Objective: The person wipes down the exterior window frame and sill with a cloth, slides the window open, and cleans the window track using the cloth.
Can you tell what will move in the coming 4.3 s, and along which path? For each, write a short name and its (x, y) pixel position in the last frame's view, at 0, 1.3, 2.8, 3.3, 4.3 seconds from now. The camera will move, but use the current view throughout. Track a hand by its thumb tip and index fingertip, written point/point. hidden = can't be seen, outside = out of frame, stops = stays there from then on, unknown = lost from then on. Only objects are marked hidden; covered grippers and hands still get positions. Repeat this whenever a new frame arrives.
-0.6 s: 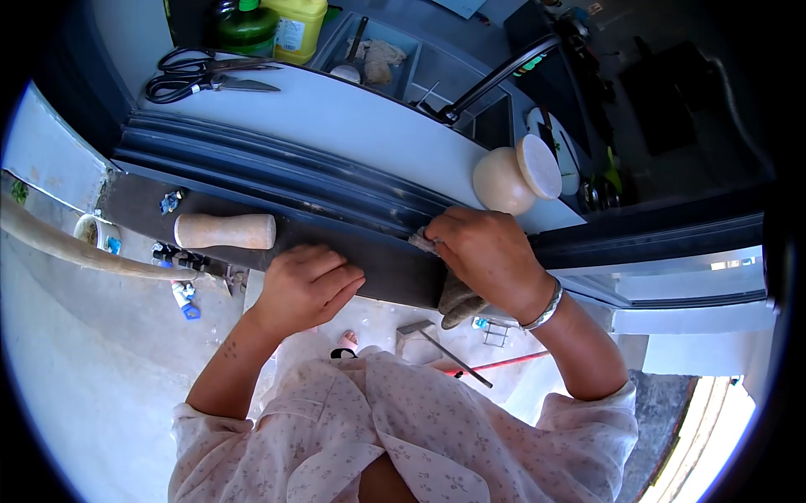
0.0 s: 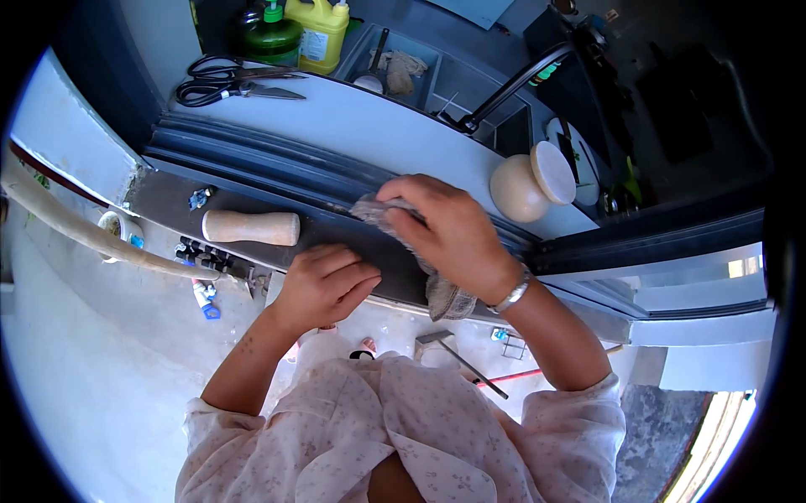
gray-brown cleaning cloth: (441, 279) (407, 273) (405, 286) (413, 270) (436, 253)
left hand: (374, 282)/(371, 276) (286, 206)/(292, 194) (327, 220)/(333, 213) (324, 213)/(319, 199) (279, 217)/(289, 193)
right hand: (395, 213)/(392, 200) (359, 203)/(361, 188) (378, 251)/(365, 220) (395, 228)/(386, 209) (336, 228)/(331, 213)

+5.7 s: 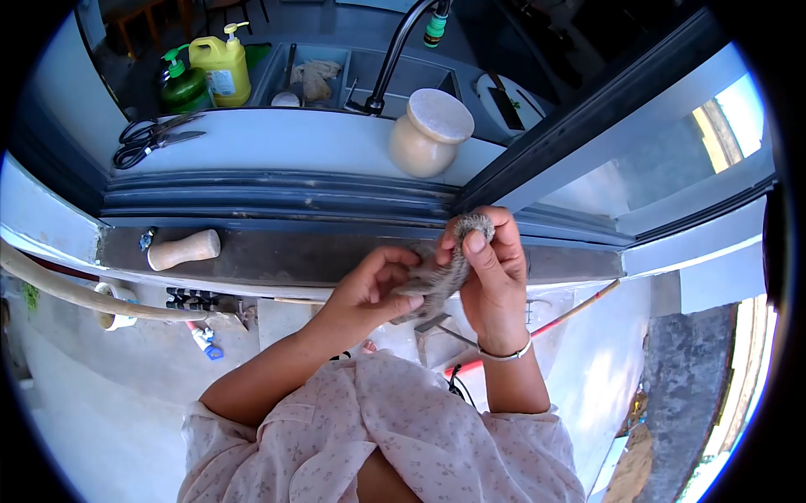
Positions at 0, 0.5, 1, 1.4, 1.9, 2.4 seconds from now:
gray-brown cleaning cloth: (441, 274) (438, 283) (424, 289) (421, 287) (418, 290) (412, 285)
left hand: (413, 298)/(413, 261) (402, 219)/(405, 208) (388, 221)/(392, 219) (382, 222)/(385, 220) (351, 223)/(362, 218) (294, 248)/(302, 238)
right hand: (468, 241)/(463, 230) (431, 237)/(424, 217) (427, 234)/(413, 221) (421, 220)/(413, 215) (423, 237)/(415, 224) (430, 240)/(424, 221)

